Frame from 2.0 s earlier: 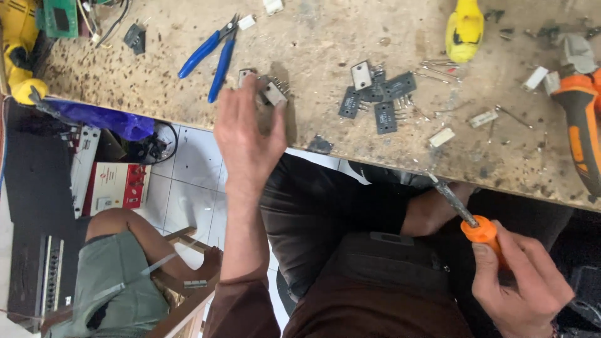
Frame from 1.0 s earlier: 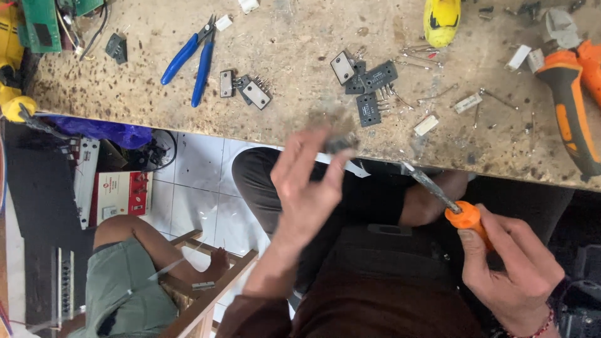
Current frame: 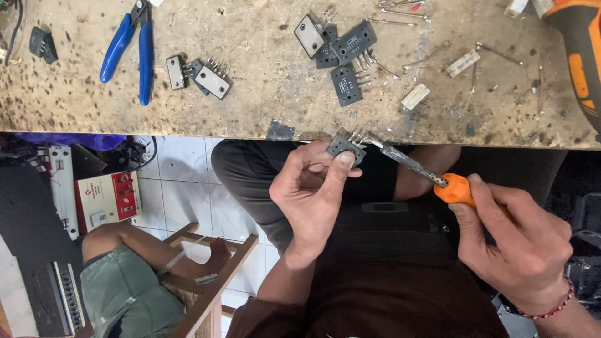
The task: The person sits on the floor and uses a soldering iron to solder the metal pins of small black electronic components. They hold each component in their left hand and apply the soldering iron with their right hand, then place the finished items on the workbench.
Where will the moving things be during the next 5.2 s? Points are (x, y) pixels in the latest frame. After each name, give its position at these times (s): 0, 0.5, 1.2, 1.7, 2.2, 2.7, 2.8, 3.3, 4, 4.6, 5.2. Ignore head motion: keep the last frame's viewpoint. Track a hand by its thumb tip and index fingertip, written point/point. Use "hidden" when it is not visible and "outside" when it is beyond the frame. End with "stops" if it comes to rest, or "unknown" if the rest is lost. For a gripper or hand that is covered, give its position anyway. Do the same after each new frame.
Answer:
orange-handled soldering iron: (451, 188) (447, 190) (440, 199) (429, 214) (450, 196) (441, 194) (439, 194) (443, 188) (452, 199) (460, 193) (461, 199)
black power transistor with metal back: (346, 150) (345, 156) (349, 155) (349, 154) (349, 152) (346, 156) (346, 156) (353, 169) (350, 165) stops
left hand: (346, 158)/(332, 151) (344, 160)/(331, 161) (351, 163)/(333, 153) (353, 162)/(334, 149) (352, 159)/(335, 149) (348, 164)/(332, 159) (348, 165)/(333, 167) (354, 176)/(342, 177) (353, 171)/(339, 167) (350, 174)/(335, 173) (346, 168)/(339, 157)
right hand: (456, 193)/(470, 178) (452, 195)/(465, 183) (448, 215)/(455, 195) (448, 224)/(434, 253) (459, 211)/(466, 194) (447, 198)/(460, 185) (446, 201)/(459, 185) (452, 194)/(464, 184) (461, 201)/(473, 195) (477, 196)/(478, 197) (479, 209)/(488, 201)

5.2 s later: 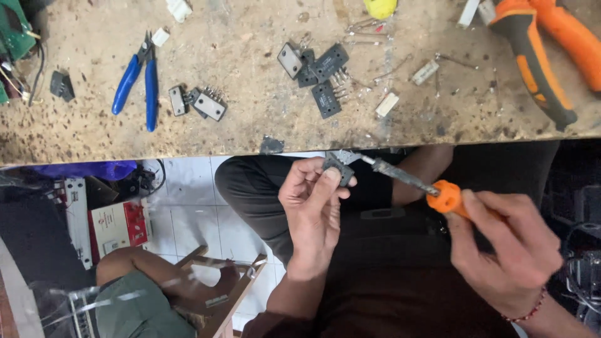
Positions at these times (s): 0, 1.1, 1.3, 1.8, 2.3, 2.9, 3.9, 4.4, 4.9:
orange-handled soldering iron: (442, 195) (421, 212) (422, 217) (427, 224) (430, 228) (443, 193) (436, 210) (436, 212) (443, 212)
left hand: (333, 173)/(326, 164) (342, 177)/(330, 164) (343, 177)/(331, 160) (345, 177)/(338, 161) (345, 175)/(341, 163) (337, 179)/(322, 167) (342, 179)/(340, 177) (337, 181)/(334, 179) (344, 164)/(353, 185)
right hand: (461, 203)/(466, 194) (432, 231)/(427, 211) (440, 233)/(423, 224) (443, 231)/(433, 257) (445, 234)/(420, 245) (453, 201)/(461, 192) (445, 217)/(453, 200) (444, 215)/(455, 206) (452, 213)/(461, 204)

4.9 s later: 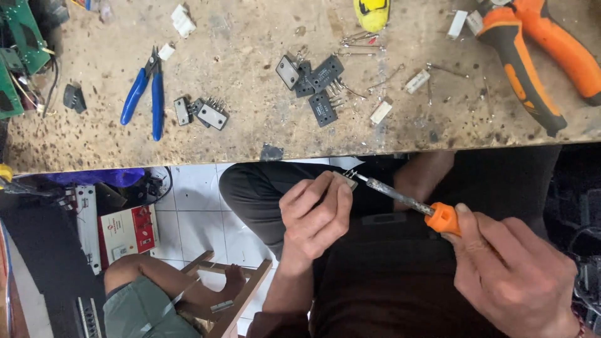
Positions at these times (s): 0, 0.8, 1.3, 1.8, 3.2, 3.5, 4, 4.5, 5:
orange-handled soldering iron: (440, 217) (438, 211) (439, 213) (442, 210) (424, 209) (421, 209) (432, 203) (436, 217) (442, 209)
left hand: (342, 171)/(350, 191) (335, 175)/(333, 172) (337, 176)/(325, 169) (336, 179)/(324, 169) (344, 182)/(328, 176) (347, 181)/(333, 174) (348, 186)/(328, 183) (345, 187)/(337, 182) (343, 183)/(337, 183)
right hand: (449, 218)/(457, 209) (444, 218)/(455, 206) (444, 224)/(455, 205) (448, 220)/(458, 203) (431, 217)/(439, 200) (429, 222)/(434, 201) (438, 210)/(450, 196) (443, 230)/(452, 209) (450, 224)/(459, 202)

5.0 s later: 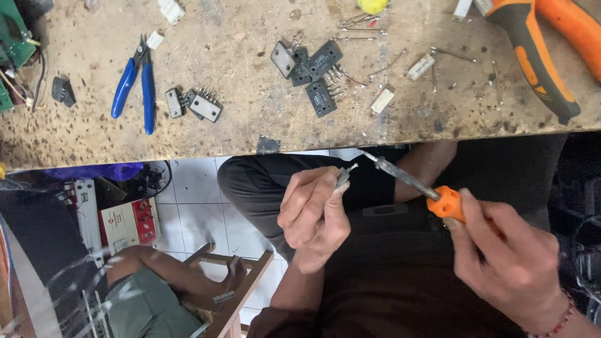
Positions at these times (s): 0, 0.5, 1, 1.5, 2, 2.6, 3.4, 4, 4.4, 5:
orange-handled soldering iron: (444, 201) (441, 220) (445, 218) (460, 215) (459, 207) (473, 204) (456, 203) (459, 204) (456, 210) (454, 205)
black power transistor with metal back: (342, 177) (338, 179) (337, 173) (339, 173) (344, 174) (346, 163) (359, 170) (329, 172) (339, 172) (341, 170)
left hand: (340, 177)/(334, 177) (334, 183)/(337, 198) (333, 171)/(340, 191) (335, 172)/(337, 188) (349, 187)/(333, 198) (347, 166)/(338, 162) (360, 169)/(345, 165) (324, 174)/(313, 168) (343, 178)/(326, 174) (347, 176)/(332, 169)
right hand: (452, 217)/(462, 194) (456, 233)/(458, 211) (461, 238)/(463, 210) (467, 229)/(481, 208) (471, 225)/(476, 197) (477, 215)/(492, 194) (468, 210)/(476, 197) (473, 212)/(474, 197) (460, 218)/(474, 199) (457, 213)/(473, 195)

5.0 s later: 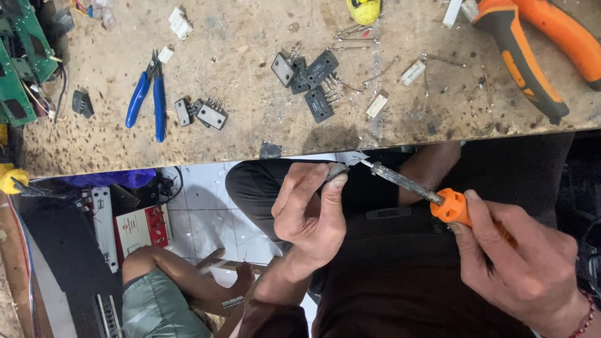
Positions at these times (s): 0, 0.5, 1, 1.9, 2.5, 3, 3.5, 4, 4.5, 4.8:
orange-handled soldering iron: (449, 205) (451, 201) (443, 208) (436, 225) (437, 217) (445, 215) (439, 208) (437, 199) (432, 196) (432, 196)
black power transistor with metal back: (336, 171) (338, 169) (343, 170) (341, 181) (337, 179) (343, 176) (346, 165) (350, 155) stops
left hand: (342, 176)/(327, 170) (343, 173)/(331, 167) (343, 174)/(338, 174) (335, 185)/(343, 193) (326, 176)/(331, 189) (336, 170)/(337, 181) (346, 175)/(349, 179) (346, 159)/(350, 165) (325, 175)/(345, 178) (343, 160)/(350, 185)
right hand: (453, 213)/(467, 194) (463, 208)/(470, 196) (456, 225)/(459, 199) (450, 246)/(450, 214) (452, 231)/(455, 205) (461, 227)/(461, 201) (446, 228)/(455, 200) (443, 213)/(453, 187) (439, 210)/(448, 186) (437, 212)/(446, 187)

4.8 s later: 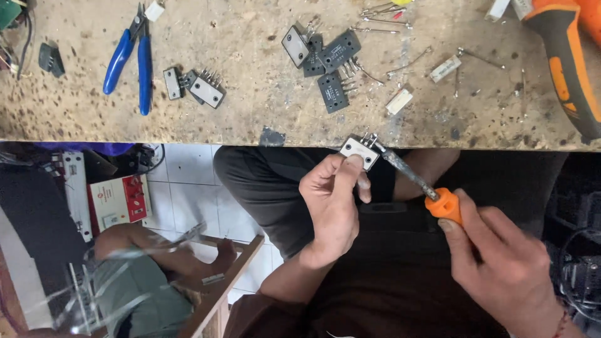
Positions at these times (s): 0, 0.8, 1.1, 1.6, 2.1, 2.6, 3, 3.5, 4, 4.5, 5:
orange-handled soldering iron: (441, 203) (467, 203) (465, 202) (471, 202) (474, 201) (477, 202) (477, 197) (477, 192) (479, 196) (471, 194) (464, 197)
black power transistor with metal back: (359, 154) (357, 157) (357, 157) (359, 158) (356, 157) (366, 160) (358, 159) (346, 159) stops
left hand: (356, 158)/(360, 187) (356, 158)/(352, 185) (355, 159)/(349, 186) (357, 160)/(351, 187) (355, 154)/(350, 186) (365, 161)/(364, 191) (357, 156)/(353, 186) (345, 157)/(341, 188) stops
right hand: (445, 220)/(458, 196) (468, 219)/(486, 195) (468, 218)/(486, 191) (477, 226)/(492, 188) (480, 225)/(497, 188) (486, 228)/(500, 189) (485, 218)/(498, 182) (485, 213)/(497, 175) (490, 217)/(503, 180) (479, 215)/(491, 180) (478, 221)/(469, 199)

